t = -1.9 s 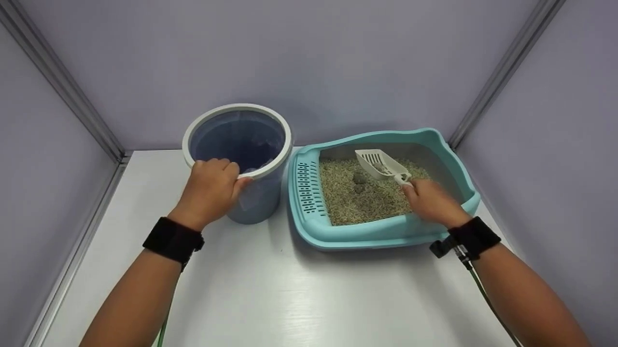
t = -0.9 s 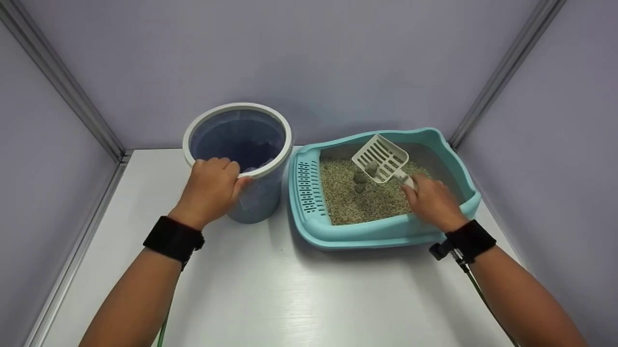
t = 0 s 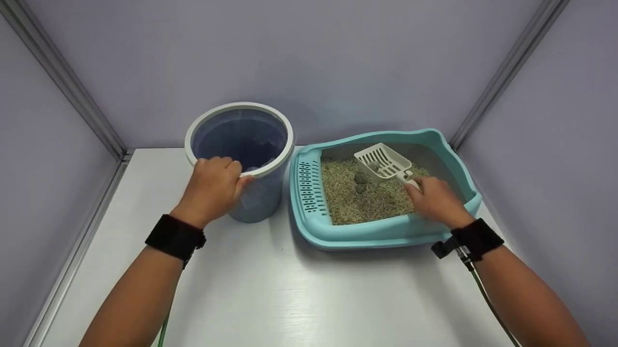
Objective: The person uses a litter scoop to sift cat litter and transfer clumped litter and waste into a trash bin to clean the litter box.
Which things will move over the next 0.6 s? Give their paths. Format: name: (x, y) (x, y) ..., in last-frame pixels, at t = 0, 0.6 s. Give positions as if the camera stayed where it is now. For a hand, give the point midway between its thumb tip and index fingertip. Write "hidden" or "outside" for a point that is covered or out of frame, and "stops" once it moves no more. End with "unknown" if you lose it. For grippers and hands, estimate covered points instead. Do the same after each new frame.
white slotted litter scoop: (387, 164) (335, 117)
gray litter clump: (375, 166) (320, 125)
right hand: (405, 188) (367, 146)

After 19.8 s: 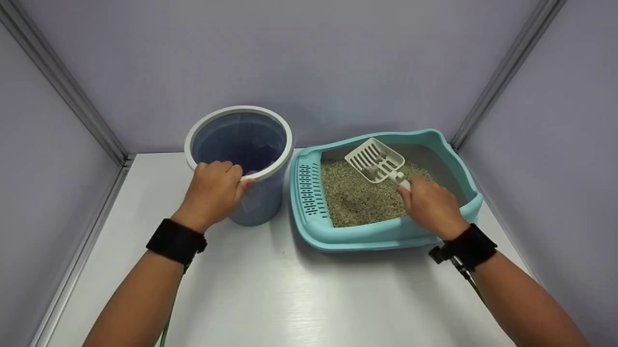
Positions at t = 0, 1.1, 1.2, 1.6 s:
white slotted litter scoop: (380, 164) (363, 145) (353, 141) (297, 122)
gray litter clump: (370, 172) (354, 154) (345, 150) (292, 131)
right hand: (404, 191) (391, 171) (383, 166) (331, 142)

